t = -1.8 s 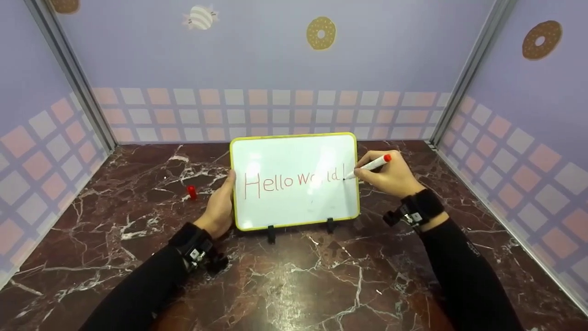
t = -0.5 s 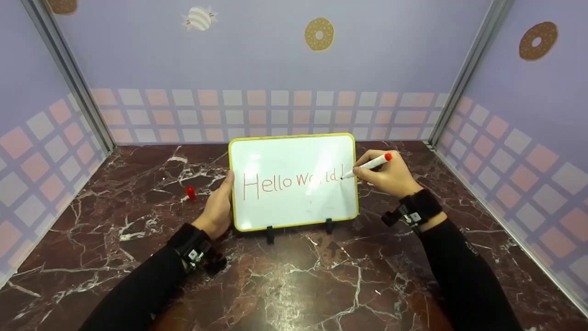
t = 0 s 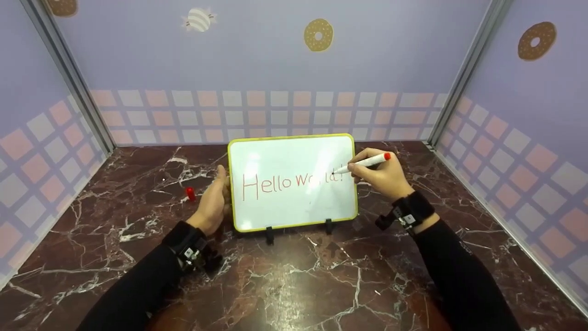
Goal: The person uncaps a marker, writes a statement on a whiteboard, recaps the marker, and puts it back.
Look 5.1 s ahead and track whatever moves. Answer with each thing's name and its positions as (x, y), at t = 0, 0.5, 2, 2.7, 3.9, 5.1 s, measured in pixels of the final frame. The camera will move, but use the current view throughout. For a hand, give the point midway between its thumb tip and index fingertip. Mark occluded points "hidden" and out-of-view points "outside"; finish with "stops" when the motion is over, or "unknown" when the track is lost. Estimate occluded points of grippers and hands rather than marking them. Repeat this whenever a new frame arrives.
white marker with red end: (364, 164) (353, 168) (306, 206) (308, 204) (322, 187) (322, 190)
red marker cap: (190, 193) (190, 193) (187, 190) (198, 168) (275, 193) (286, 199)
left hand: (231, 166) (214, 161) (192, 188) (207, 166) (275, 190) (287, 201)
right hand: (346, 164) (335, 167) (292, 206) (293, 204) (307, 187) (303, 191)

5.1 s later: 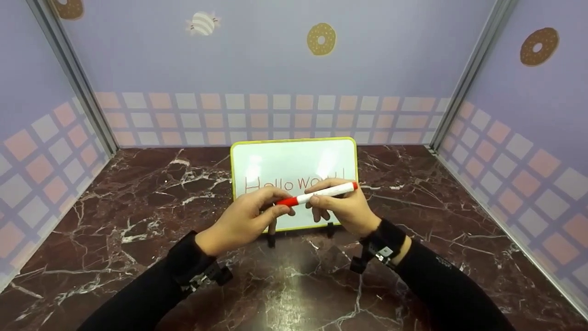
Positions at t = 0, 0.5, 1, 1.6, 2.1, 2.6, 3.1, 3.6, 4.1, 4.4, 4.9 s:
white marker with red end: (323, 193) (320, 194) (314, 190) (314, 201) (313, 202) (313, 201) (326, 181) (353, 159) (378, 148) (383, 150) (384, 160)
red marker cap: (288, 202) (285, 203) (279, 194) (282, 202) (281, 202) (283, 197) (301, 172) (331, 146) (359, 134) (368, 137) (368, 150)
left hand: (289, 204) (288, 203) (283, 195) (282, 199) (281, 199) (280, 194) (261, 179) (235, 158) (210, 150) (202, 152) (197, 156)
right hand: (305, 194) (307, 192) (313, 187) (305, 201) (305, 202) (307, 197) (323, 178) (349, 158) (373, 149) (381, 151) (382, 161)

